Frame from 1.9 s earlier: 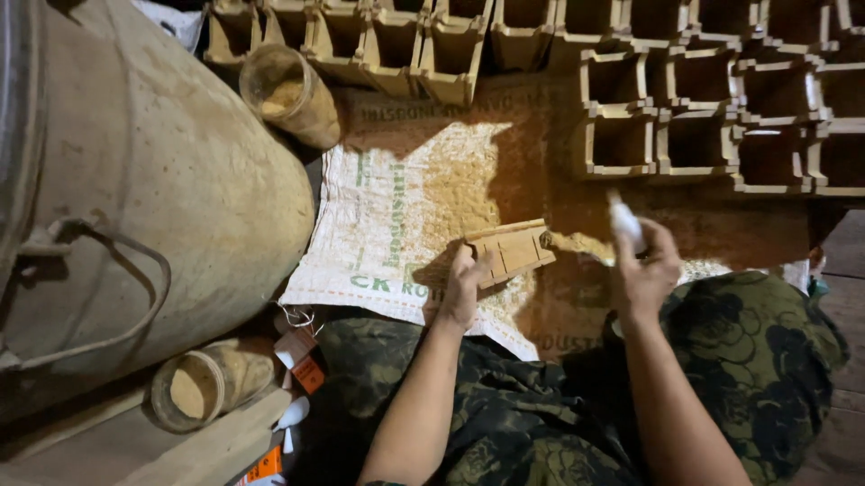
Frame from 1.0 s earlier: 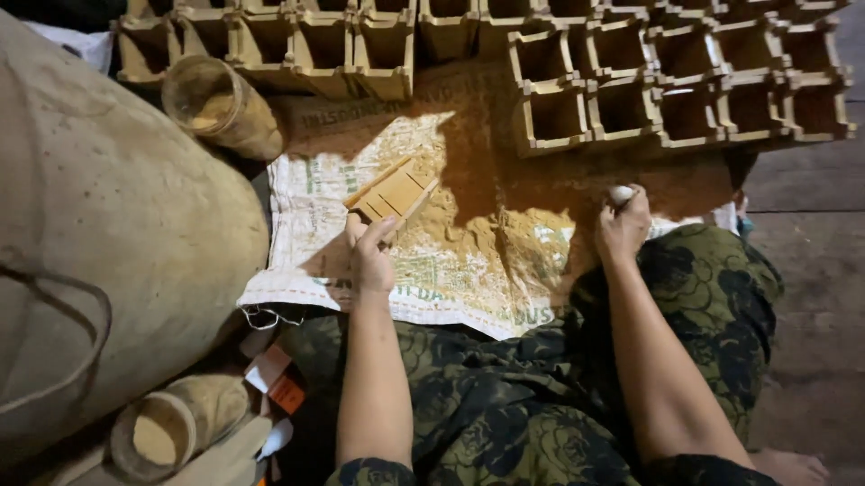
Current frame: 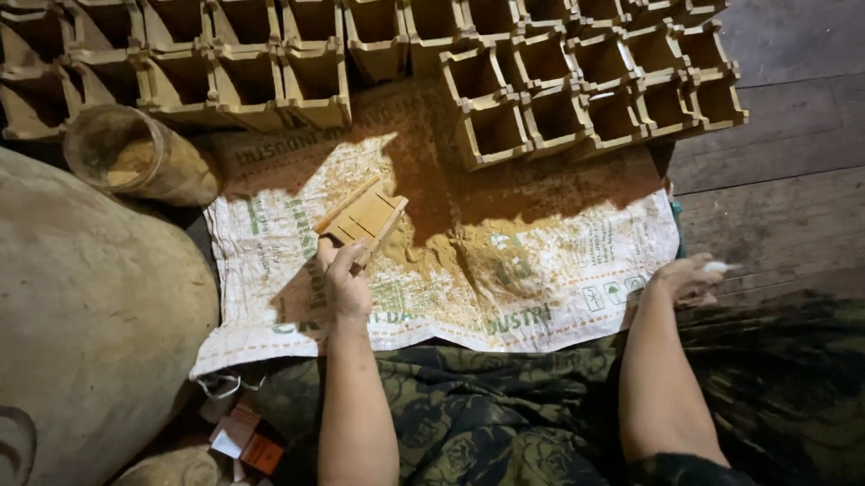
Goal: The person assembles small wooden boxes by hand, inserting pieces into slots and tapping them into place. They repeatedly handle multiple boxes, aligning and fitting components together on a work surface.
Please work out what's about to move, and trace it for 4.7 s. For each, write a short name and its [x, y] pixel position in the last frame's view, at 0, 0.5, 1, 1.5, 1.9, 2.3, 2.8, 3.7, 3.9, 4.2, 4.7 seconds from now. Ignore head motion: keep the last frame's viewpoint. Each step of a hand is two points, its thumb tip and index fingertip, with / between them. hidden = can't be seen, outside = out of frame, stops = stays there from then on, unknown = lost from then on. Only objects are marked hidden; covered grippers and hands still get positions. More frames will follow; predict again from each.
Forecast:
small slotted wooden box: [362, 220] [361, 221] [366, 222] [341, 222] [311, 239] [288, 234] [288, 236] [301, 242] [324, 243] [342, 254] [362, 242]
small white glue bottle: [712, 269] [685, 242] [744, 224] [629, 186] [587, 205] [580, 215] [591, 196] [589, 215] stops
teal and black cloth: [674, 208] [669, 213] [702, 207] [668, 231] [668, 231] [668, 231] [668, 231] [668, 231] [668, 231] hidden hidden
left hand: [362, 242]/[338, 228] [359, 241]/[339, 224] [364, 244]/[352, 235] [334, 248]/[318, 220] [295, 264]/[292, 239] [262, 258]/[269, 243] [262, 265]/[262, 241] [239, 260]/[273, 236] [240, 261]/[262, 250] [238, 235]/[322, 235] [276, 257]/[324, 274]
right hand: [714, 259]/[712, 267] [674, 238]/[659, 254] [769, 218]/[765, 238] [627, 175]/[646, 179] [588, 207]/[605, 196] [598, 219]/[615, 208] [593, 212]/[611, 191] [591, 220]/[610, 176] [600, 204]/[613, 172] [460, 223]/[452, 201] [399, 255]/[402, 234]

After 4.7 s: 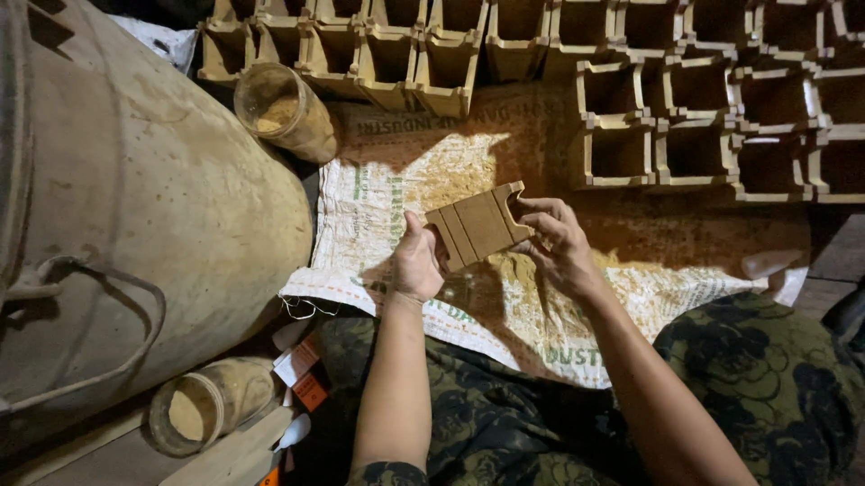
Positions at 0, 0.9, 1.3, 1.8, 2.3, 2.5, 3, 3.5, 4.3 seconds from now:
small slotted wooden box: [478, 227] [441, 215] [451, 218] [489, 233] [497, 233] stops
left hand: [399, 219]/[434, 247] [430, 204]/[431, 223] [435, 220]/[434, 219] [478, 258]/[462, 241] [489, 265]/[478, 253] [492, 267]/[483, 257] [510, 265]/[497, 259] [514, 265]/[498, 261] [517, 261]/[497, 261]
right hand: [511, 249]/[519, 230] [545, 250]/[554, 240] [526, 280]/[528, 262] [541, 233]/[544, 226] [542, 229]/[551, 219] [537, 227]/[551, 216] [537, 234]/[551, 218] [531, 230]/[551, 218] [543, 225]/[551, 218]

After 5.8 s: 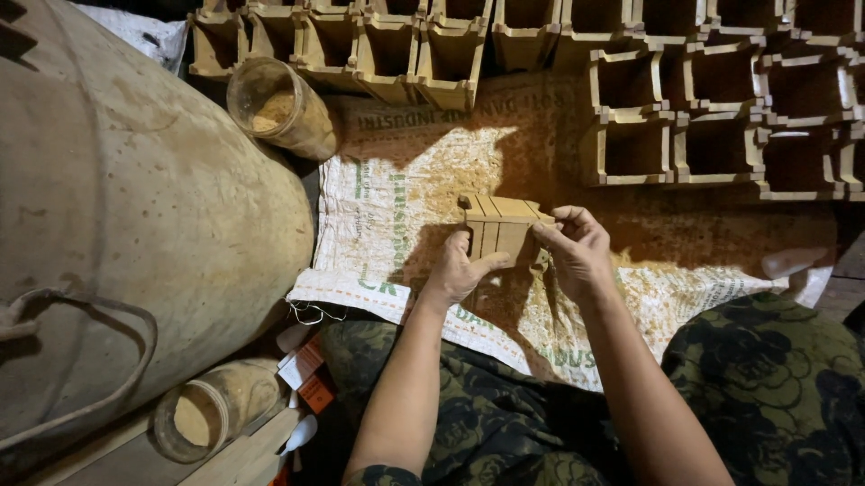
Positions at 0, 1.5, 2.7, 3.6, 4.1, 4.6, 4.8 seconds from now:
right hand: [533, 225]/[554, 211] [548, 222]/[554, 207] [529, 235]/[532, 226] [522, 223]/[546, 208] [519, 235]/[550, 206] [523, 225]/[545, 208] [521, 227]/[540, 208]

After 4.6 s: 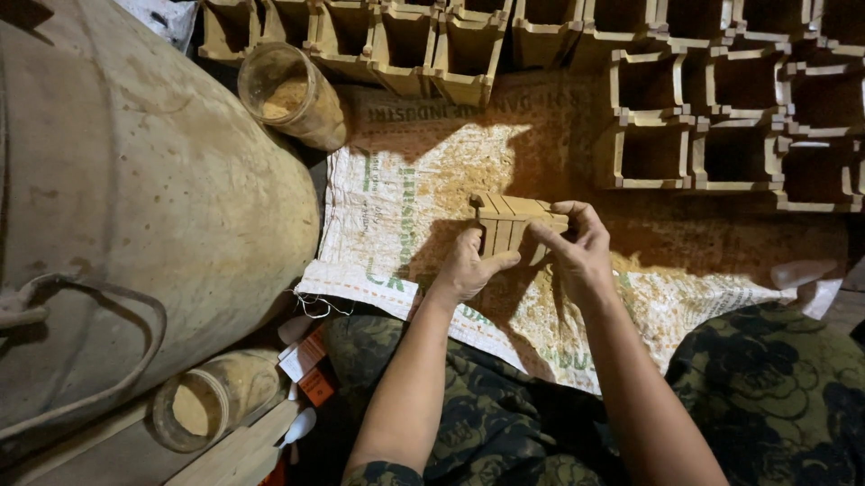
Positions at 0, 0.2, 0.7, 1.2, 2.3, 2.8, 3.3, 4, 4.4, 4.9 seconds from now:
small slotted wooden box: [516, 225] [509, 226] [509, 225] [509, 226] [499, 221] [515, 234] [520, 238] [517, 243] stops
left hand: [510, 259]/[491, 258] [528, 258]/[506, 255] [507, 259]/[484, 259] [502, 259]/[484, 258] [490, 248]/[473, 237] [503, 260]/[484, 251] [517, 273]/[486, 264] [510, 273]/[493, 265] [520, 275]/[495, 266] [513, 272]/[501, 261]
right hand: [536, 223]/[558, 207] [534, 225]/[553, 207] [529, 221]/[549, 208] [505, 230]/[544, 205] [584, 275]/[583, 247] [586, 257]/[584, 253] [541, 240]/[547, 226] [532, 234]/[544, 213] [517, 237]/[533, 205] [533, 210]/[548, 197]

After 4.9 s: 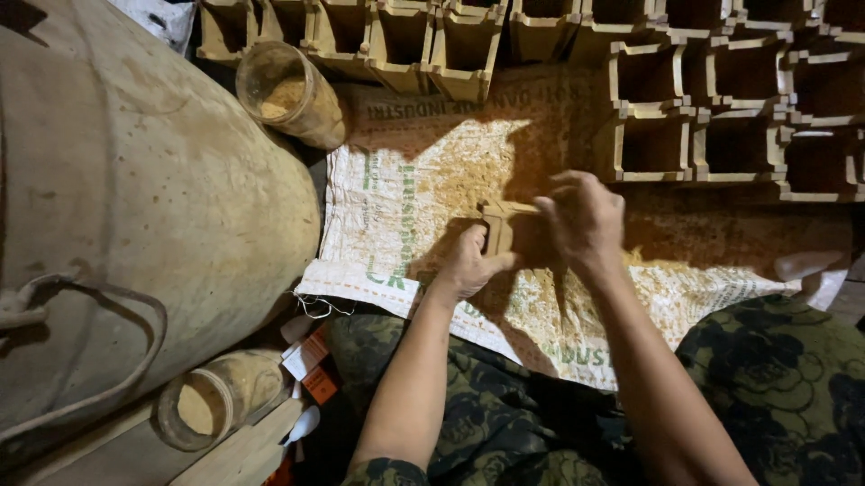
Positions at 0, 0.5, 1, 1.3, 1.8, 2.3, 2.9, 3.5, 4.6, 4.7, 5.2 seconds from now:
small slotted wooden box: [518, 232] [510, 216] [524, 229] [518, 232] [521, 236] [515, 219] [520, 219] [518, 233] [530, 223] [532, 227] [527, 233]
left hand: [518, 262]/[506, 252] [495, 246]/[478, 233] [523, 254]/[506, 239] [515, 260]/[510, 242] [509, 262]/[503, 254] [530, 243]/[511, 230] [518, 247]/[503, 228] [503, 269]/[515, 244] [522, 258]/[508, 235] [537, 259]/[516, 241] [521, 269]/[509, 254]
right hand: [538, 199]/[554, 185] [614, 265]/[610, 249] [593, 249]/[591, 251] [527, 231]/[529, 225] [528, 201]/[536, 195] [589, 208]/[590, 203] [591, 259]/[592, 259] [514, 200]/[521, 196] [601, 235]/[606, 241] [593, 233]/[591, 225] [526, 225]/[539, 209]

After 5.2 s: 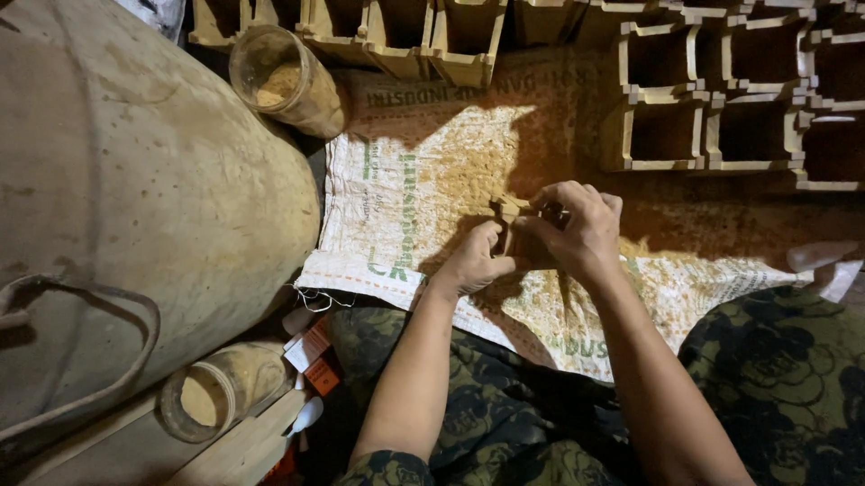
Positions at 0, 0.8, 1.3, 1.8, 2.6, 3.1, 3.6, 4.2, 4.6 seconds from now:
small slotted wooden box: [526, 232] [525, 233] [529, 228] [531, 227] [529, 227] [529, 225] [519, 216] [527, 228] [531, 234]
left hand: [520, 269]/[508, 254] [524, 273]/[512, 252] [521, 268]/[498, 248] [524, 266]/[500, 245] [516, 265]/[490, 245] [530, 264]/[498, 247] [505, 251]/[488, 238] [522, 266]/[498, 246] [527, 268]/[508, 248]
right hand: [525, 224]/[538, 207] [510, 219]/[537, 194] [566, 218]/[574, 203] [566, 222]/[582, 193] [576, 211]/[581, 195] [558, 227]/[577, 193] [597, 251]/[602, 250] [554, 214]/[558, 209] [551, 202]/[559, 193]

